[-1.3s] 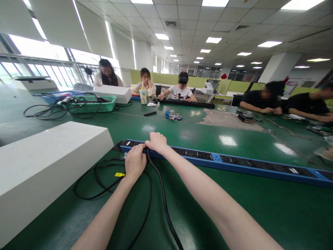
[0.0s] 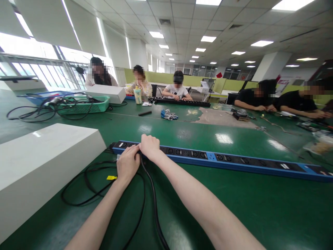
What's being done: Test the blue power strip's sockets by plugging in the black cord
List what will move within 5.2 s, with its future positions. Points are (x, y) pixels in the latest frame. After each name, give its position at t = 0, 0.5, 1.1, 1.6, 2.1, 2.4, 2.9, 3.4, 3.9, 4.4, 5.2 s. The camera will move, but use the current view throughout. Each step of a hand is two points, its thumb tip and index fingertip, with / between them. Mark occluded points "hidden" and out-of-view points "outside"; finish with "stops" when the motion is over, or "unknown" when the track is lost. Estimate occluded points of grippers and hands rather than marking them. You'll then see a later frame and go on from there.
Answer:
black power cord with plug: (152, 182) (153, 181) (160, 178) (194, 167) (223, 153) (207, 174) (200, 177) (199, 177) (196, 177) (198, 181) (199, 182)
right hand: (143, 141)/(144, 141) (142, 144)/(145, 142) (145, 136)/(149, 138) (187, 120)/(186, 124) (199, 102)/(198, 96) (165, 137)/(162, 137) (156, 144)/(153, 145) (156, 143)/(152, 145) (155, 147)/(152, 148) (153, 147)/(154, 148) (152, 147)/(154, 149)

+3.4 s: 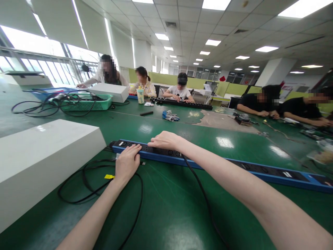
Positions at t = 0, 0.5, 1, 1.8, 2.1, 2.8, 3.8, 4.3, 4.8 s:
right hand: (156, 144)/(152, 146) (154, 148)/(152, 149) (153, 148)/(154, 149) (152, 148)/(154, 150) (152, 147)/(153, 148) (161, 136)/(159, 136) (164, 146)/(163, 147) (165, 146)/(164, 147) (165, 149)/(164, 149)

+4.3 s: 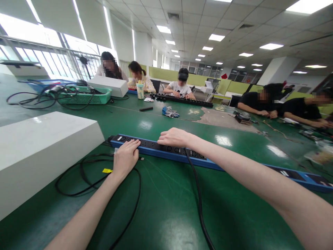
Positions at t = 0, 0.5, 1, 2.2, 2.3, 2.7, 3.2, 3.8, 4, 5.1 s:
black power cord with plug: (197, 180) (197, 180) (197, 182) (198, 181) (197, 178) (191, 166) (210, 186) (194, 185) (189, 185) (189, 188)
right hand: (164, 142)/(163, 143) (164, 144)/(163, 145) (162, 146)/(163, 146) (164, 141)/(164, 143) (169, 136)/(168, 137) (198, 124)/(197, 120) (194, 145)/(195, 146) (188, 146)/(190, 147) (187, 148)/(188, 148) (188, 149)/(187, 147)

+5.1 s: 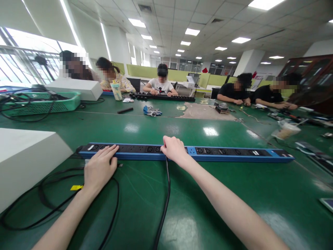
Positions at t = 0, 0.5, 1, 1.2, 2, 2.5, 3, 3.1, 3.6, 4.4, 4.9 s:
black power cord with plug: (169, 185) (168, 185) (170, 186) (170, 183) (190, 173) (206, 182) (202, 182) (201, 182) (198, 183) (199, 187) (200, 186)
left hand: (115, 157)/(119, 145) (115, 157)/(120, 145) (156, 145)/(157, 140) (160, 146)/(162, 146) stops
right hand: (166, 146)/(166, 145) (167, 145)/(167, 144) (168, 146)/(169, 143) (168, 146)/(169, 143) (186, 129)/(186, 128) (199, 143)/(200, 145) (197, 144)/(198, 146) (196, 144)/(197, 145) (195, 146)/(195, 145) stops

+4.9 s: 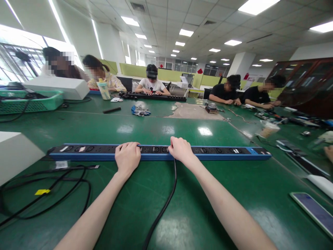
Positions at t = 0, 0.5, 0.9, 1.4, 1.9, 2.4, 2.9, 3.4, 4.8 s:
black power cord with plug: (175, 185) (175, 184) (175, 184) (176, 182) (176, 182) (216, 175) (210, 180) (207, 181) (206, 183)
left hand: (138, 147)/(142, 146) (138, 147)/(142, 146) (139, 147)/(142, 142) (167, 146)/(169, 146) (169, 148)/(171, 148) stops
right hand: (173, 147)/(173, 146) (173, 145)/(174, 145) (174, 141)/(174, 147) (172, 148)/(174, 145) (175, 146)/(175, 144) (217, 132)/(217, 133) (205, 143)/(205, 144) (200, 146)/(201, 147) (200, 147)/(200, 147)

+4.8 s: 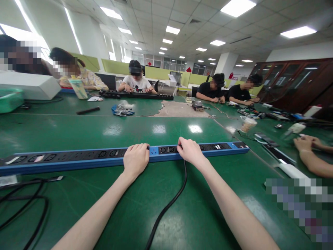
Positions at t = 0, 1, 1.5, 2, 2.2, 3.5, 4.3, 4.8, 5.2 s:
black power cord with plug: (185, 183) (186, 178) (209, 175) (196, 171) (188, 175) (165, 133) (159, 149) stops
left hand: (147, 149)/(150, 147) (147, 149)/(150, 147) (148, 150)/(150, 148) (155, 149)/(158, 145) (193, 173)/(192, 163) (167, 137)/(168, 142) (156, 148)/(156, 147) stops
right hand: (180, 146)/(180, 145) (183, 139)/(184, 140) (206, 137)/(206, 137) (200, 135)/(195, 134) (197, 133)/(192, 132) (208, 134)/(210, 135) (195, 139)/(196, 138) stops

